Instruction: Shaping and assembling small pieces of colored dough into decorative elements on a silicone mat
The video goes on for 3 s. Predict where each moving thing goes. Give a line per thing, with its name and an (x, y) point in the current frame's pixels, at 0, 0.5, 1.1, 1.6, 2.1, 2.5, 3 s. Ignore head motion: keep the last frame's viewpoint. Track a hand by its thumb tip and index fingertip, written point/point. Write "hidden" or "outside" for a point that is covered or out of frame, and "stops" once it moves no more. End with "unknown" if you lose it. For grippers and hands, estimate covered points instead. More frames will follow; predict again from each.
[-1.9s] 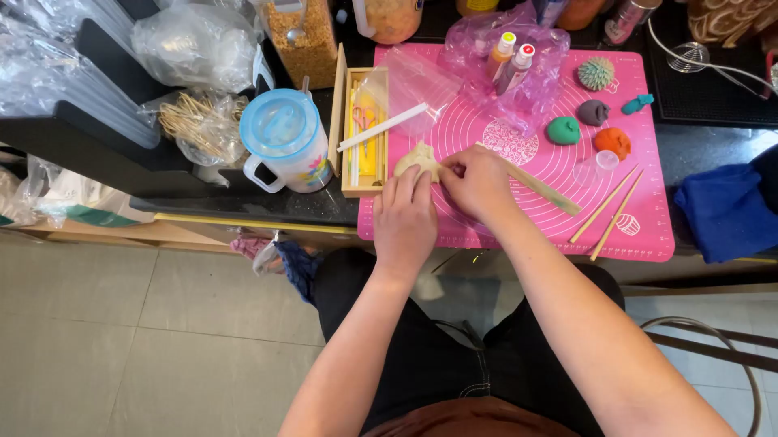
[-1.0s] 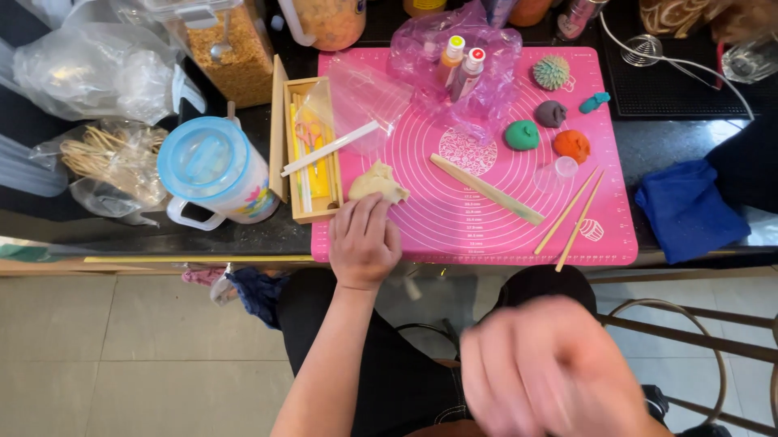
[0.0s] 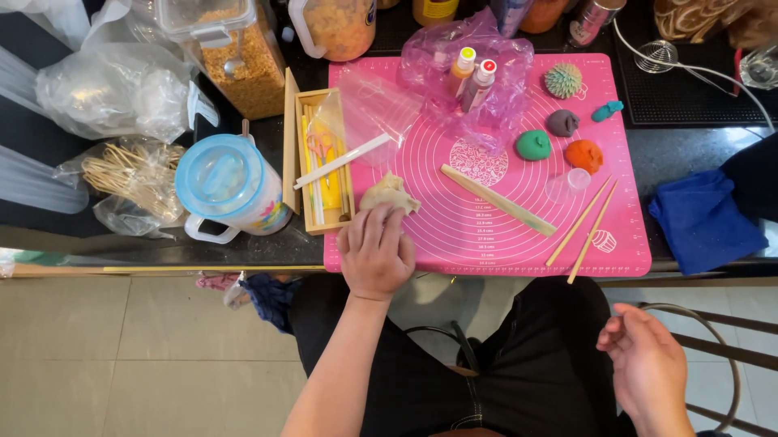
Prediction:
large beige dough lump: (388, 195) (388, 195) (388, 195) (394, 194) (405, 208) (409, 208) hidden
left hand: (395, 230)/(401, 211) (402, 228)/(402, 202) (405, 229)/(407, 204) (404, 208)/(375, 177) (417, 217)/(404, 199) (413, 210)/(393, 182) (422, 218)/(418, 188)
right hand: (628, 313)/(617, 310) (588, 328)/(600, 315) (565, 334)/(570, 317) (567, 329)/(568, 316) (508, 312)/(506, 300) (435, 197)/(430, 186) (437, 228)/(419, 204)

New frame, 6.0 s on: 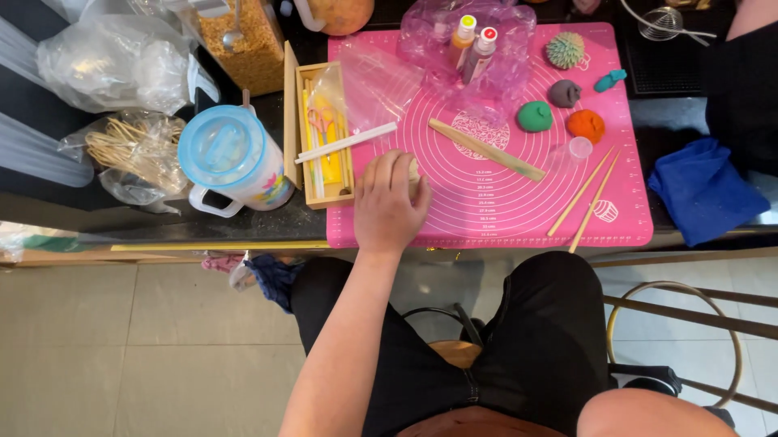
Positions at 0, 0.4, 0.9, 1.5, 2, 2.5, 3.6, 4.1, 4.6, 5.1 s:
left hand: (421, 179)/(410, 157) (424, 178)/(409, 156) (430, 173)/(411, 151) (438, 178)/(414, 153) (439, 176)/(424, 145) (415, 173)/(421, 154) (423, 178)/(408, 157) (420, 179)/(409, 161) (421, 180)/(412, 163) (423, 179)/(414, 166)

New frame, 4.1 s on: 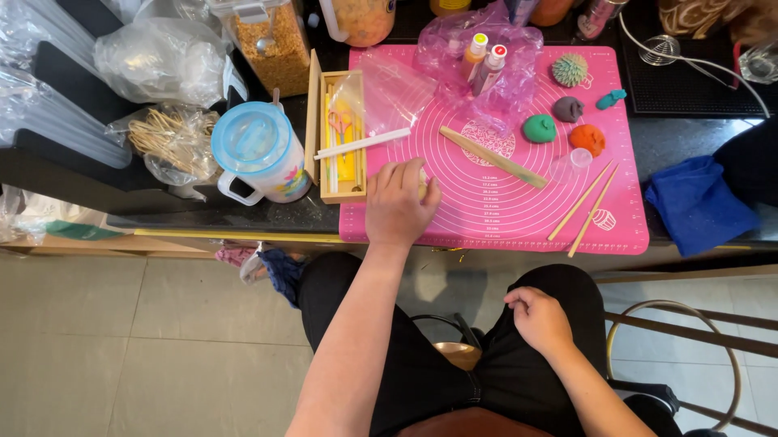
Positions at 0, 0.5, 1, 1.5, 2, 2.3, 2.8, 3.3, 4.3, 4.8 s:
white plastic stick: (362, 143) (362, 143) (362, 143) (362, 143) (362, 143) (364, 144) (350, 132) (331, 134) stops
left hand: (430, 182)/(421, 165) (431, 183)/(423, 166) (433, 181)/(425, 168) (434, 181)/(425, 167) (432, 182)/(422, 166) (428, 182)/(419, 167) (427, 177)/(419, 171) (424, 176)/(418, 167) (411, 186)/(414, 158) (441, 185)/(421, 147)
right hand: (518, 304)/(508, 300) (515, 305)/(506, 301) (513, 308)/(500, 305) (516, 308)/(500, 304) (476, 204)/(466, 199) (404, 149)/(394, 116) (363, 106)/(356, 96) (398, 90)/(400, 70) (417, 177)/(416, 165) (448, 162)/(450, 150)

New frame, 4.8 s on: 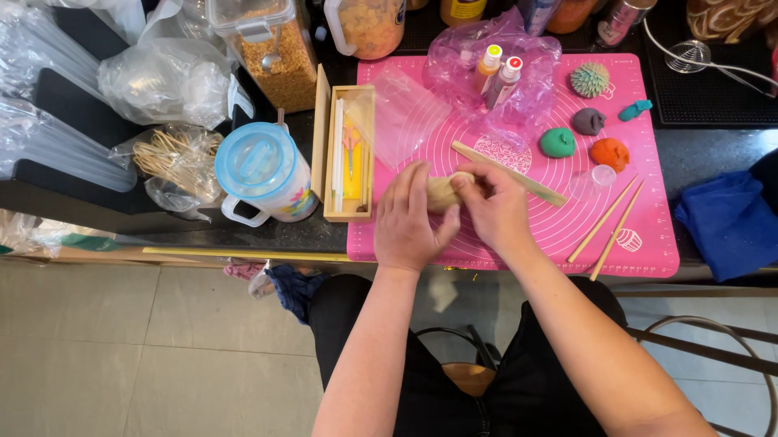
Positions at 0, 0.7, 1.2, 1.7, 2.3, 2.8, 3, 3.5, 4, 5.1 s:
large beige dough lump: (438, 194) (429, 182) (428, 185) (432, 185) (426, 189) (417, 185) (420, 188) (402, 179) (406, 190) (406, 190)
small beige dough piece: (462, 181) (486, 175) (489, 197) (439, 166) (464, 143) (467, 145) (466, 146) hidden hidden hidden
left hand: (451, 205)/(429, 166) (437, 193)/(424, 172) (441, 197)/(418, 160) (438, 199)/(425, 164) (432, 203)/(418, 167) (420, 204)/(411, 164) (420, 204)/(416, 168) (423, 203)/(429, 182) (400, 289)/(406, 253) (473, 316)/(530, 282)
right hand: (458, 179)/(461, 167) (490, 182)/(488, 161) (499, 185)/(489, 184) (433, 186)/(427, 156) (455, 145)/(458, 133) (474, 138)/(461, 128) (473, 145)/(469, 134) (489, 211)/(480, 211) (417, 394)/(415, 311) (473, 323)/(457, 235)

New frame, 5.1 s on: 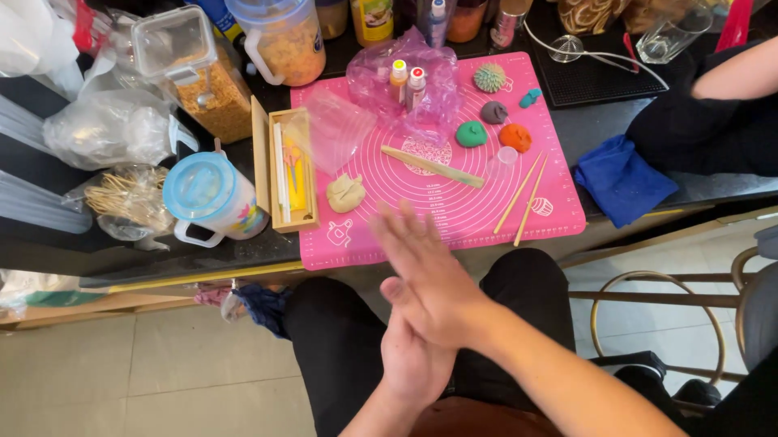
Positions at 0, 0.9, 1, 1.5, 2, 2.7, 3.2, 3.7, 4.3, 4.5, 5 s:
small beige dough piece: hidden hidden hidden (411, 295) (387, 271) (328, 303) (358, 272) hidden hidden hidden hidden
clear plastic sheet: (331, 131) (331, 131) (331, 131) (331, 131) (331, 131) (327, 121) (445, 176) (425, 203) (407, 195) (405, 191) (428, 200)
left hand: (396, 285)/(441, 250) (367, 328)/(348, 277) (403, 277)/(436, 259) (406, 300)/(414, 279) (391, 271)/(388, 259) (327, 300)/(332, 290) (362, 273)/(361, 258) (413, 230)/(400, 209) (426, 217)/(404, 202) (429, 213)/(405, 201) (429, 214)/(418, 197)
right hand: (384, 284)/(371, 220) (373, 313)/(358, 263) (382, 298)/(367, 255) (647, 114)/(654, 91) (400, 196)/(402, 224) (339, 121)/(341, 126) (504, 153)/(494, 160) (447, 154)/(447, 165) (438, 182)/(437, 186) (431, 173)/(433, 176) (461, 193)/(466, 188)

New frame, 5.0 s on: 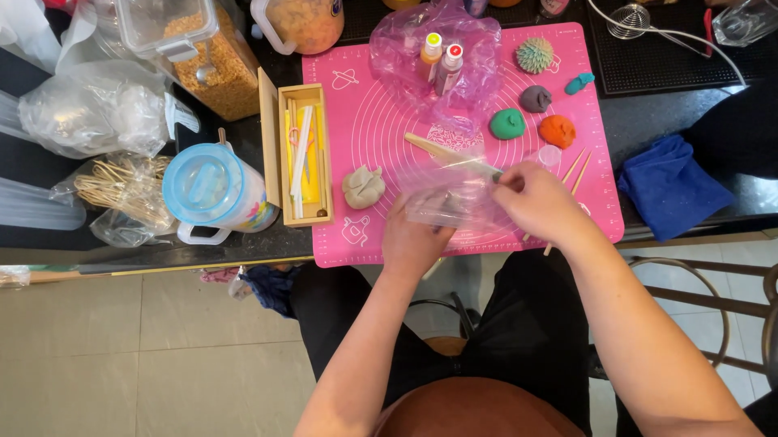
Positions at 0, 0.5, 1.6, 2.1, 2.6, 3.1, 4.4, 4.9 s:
clear plastic sheet: (456, 197) (444, 205) (436, 211) (435, 214) (435, 217) (440, 213) (438, 209) (439, 205)
left hand: (457, 215)/(446, 197) (446, 218)/(435, 195) (415, 236)/(411, 196) stops
right hand: (494, 193)/(499, 184) (427, 156)/(434, 145) (431, 146)/(414, 138) (420, 148)/(416, 147) (421, 152)/(427, 156) (455, 154)/(457, 160) (469, 173)/(471, 174) (472, 172)/(470, 168)

